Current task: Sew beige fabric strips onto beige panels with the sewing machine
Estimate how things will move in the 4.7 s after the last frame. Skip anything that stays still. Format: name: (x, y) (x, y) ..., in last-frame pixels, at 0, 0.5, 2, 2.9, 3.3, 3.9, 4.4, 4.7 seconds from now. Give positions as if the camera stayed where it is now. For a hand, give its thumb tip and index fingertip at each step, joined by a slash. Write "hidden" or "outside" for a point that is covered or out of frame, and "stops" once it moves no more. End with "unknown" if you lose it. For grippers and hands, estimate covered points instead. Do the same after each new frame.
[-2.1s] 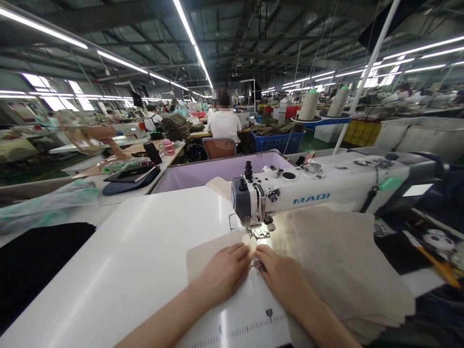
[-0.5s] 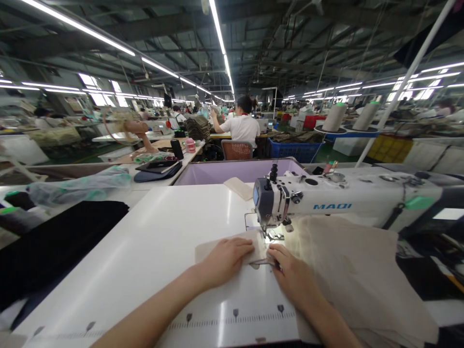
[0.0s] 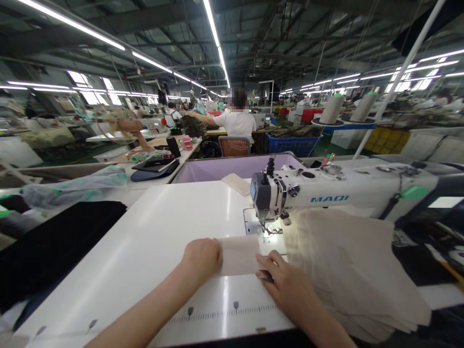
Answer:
beige fabric piece: (233, 255) (230, 247) (235, 234) (230, 219) (232, 218) (258, 281) (262, 275) (261, 263)
metal thread snips: (266, 276) (270, 267) (271, 264) (269, 258) (269, 256) (270, 263) (270, 255) (269, 243)
left hand: (217, 248)/(213, 255) (265, 255)/(270, 244) (264, 260)/(271, 256) (256, 237)/(263, 230) (257, 238)/(264, 231) (262, 259)/(265, 259) (263, 254)/(269, 249) (260, 243)/(264, 240)
right hand: (264, 273)/(256, 259) (277, 272)/(263, 255) (275, 264)/(263, 254) (273, 258)/(263, 251) (273, 257)/(262, 251) (275, 264)/(263, 252) (275, 256)/(268, 252) (272, 245)/(267, 243)

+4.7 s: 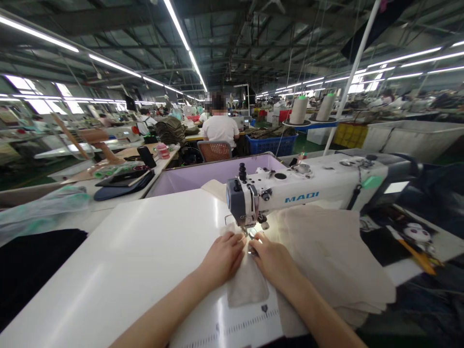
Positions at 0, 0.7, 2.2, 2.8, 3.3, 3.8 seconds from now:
beige fabric piece: (245, 276) (230, 261) (222, 195) stops
beige fabric piece: hidden (318, 253) (320, 259) (321, 267) (217, 295) (228, 278)
metal thread snips: (253, 251) hidden (309, 272) (296, 269) (284, 266) (273, 264)
left hand: (243, 253)/(248, 249) (250, 304)/(241, 259) (267, 278)/(287, 258) (273, 280)/(299, 268) (205, 330)/(211, 318) (193, 286)/(201, 282)
right hand: (256, 253)/(252, 252) (295, 255)/(286, 248) (301, 274)/(303, 275) (318, 315)/(291, 305) unknown

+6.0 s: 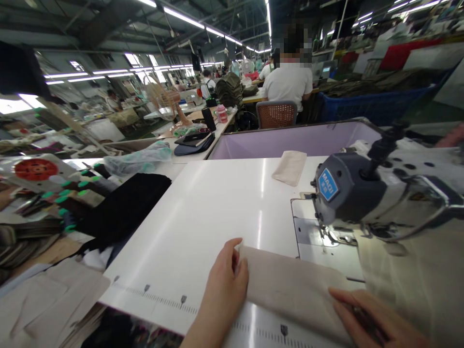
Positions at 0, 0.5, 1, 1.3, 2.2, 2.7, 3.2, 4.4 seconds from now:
beige fabric piece: (290, 288) (287, 283) (288, 282) (287, 282) (304, 236) (304, 235) (305, 236) (301, 204)
metal thread snips: hidden (362, 316) (364, 314) (356, 307) (328, 279) (329, 276) (330, 272) (329, 260)
left hand: (242, 258)/(242, 242) (244, 256)/(245, 244) (247, 254)/(248, 251) (247, 254)/(250, 252) (312, 219)/(315, 210) (309, 217)/(311, 210) (308, 215)/(309, 209) (311, 238)/(325, 232)

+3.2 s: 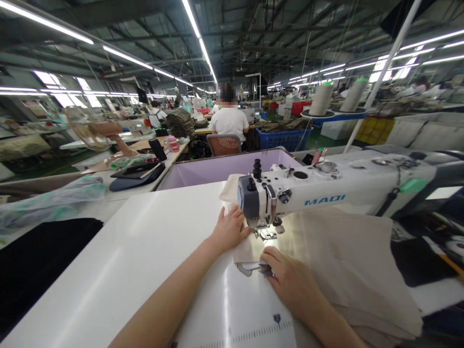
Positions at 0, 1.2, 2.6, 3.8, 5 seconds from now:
beige fabric piece: (248, 246) (241, 219) (221, 258) (222, 242) (231, 234)
metal thread snips: (266, 270) (264, 260) (264, 267) (264, 254) (269, 265)
left hand: (249, 227)/(249, 222) (250, 245)/(259, 237) (254, 257)/(264, 249) (257, 254)/(262, 253) (236, 236)/(242, 238)
right hand: (273, 271)/(261, 268) (272, 263)/(260, 257) (272, 268)/(259, 264) (269, 257)/(258, 253) (274, 268)/(261, 255)

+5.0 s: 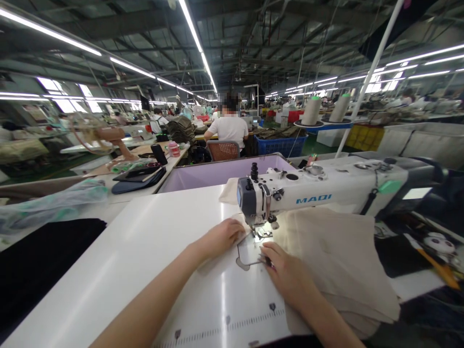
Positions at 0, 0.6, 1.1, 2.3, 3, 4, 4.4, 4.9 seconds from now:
beige fabric piece: (231, 232) (242, 257) (222, 249) (224, 244) (222, 227) (252, 267) (247, 248) (231, 193)
metal thread snips: (265, 260) (268, 281) (262, 270) (264, 271) (263, 258) (259, 251) (272, 260) (311, 281)
left hand: (235, 233)/(241, 236) (228, 250)/(232, 251) (255, 254)/(260, 244) (257, 270)/(263, 262) (249, 243)/(256, 237) (248, 244)/(254, 243) (256, 278)/(261, 260) (238, 229)/(241, 220)
right hand: (270, 263)/(259, 251) (268, 279)/(262, 274) (268, 272)/(255, 262) (270, 272)/(257, 262) (266, 260)/(256, 256) (263, 253)/(257, 251) (280, 261)/(266, 250) (309, 284)/(303, 279)

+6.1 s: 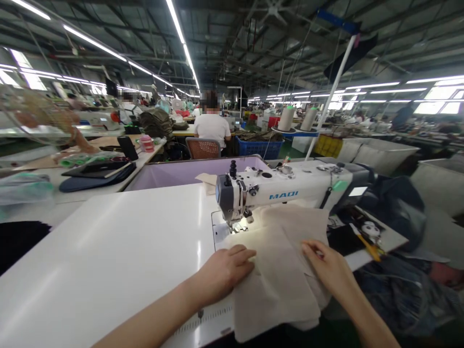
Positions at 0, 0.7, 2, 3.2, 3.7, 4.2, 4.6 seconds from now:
beige fabric piece: (272, 280) (245, 283) (226, 291) (217, 291) (152, 296) (196, 271) (201, 280)
beige fabric piece: hidden hidden hidden hidden (259, 278) (275, 246) (284, 229)
metal thread snips: hidden hidden hidden (244, 334) (321, 270) (273, 283) (250, 290)
left hand: (249, 269)/(254, 267) (215, 278)/(235, 269) (202, 336)/(219, 303) (223, 315)/(212, 343) (138, 227)/(134, 241) (225, 277)/(233, 276) (230, 306)/(231, 287)
right hand: (302, 244)/(301, 253) (295, 224)/(301, 235) (297, 221)/(299, 224) (228, 335)/(223, 328) (285, 274)/(292, 280) unknown

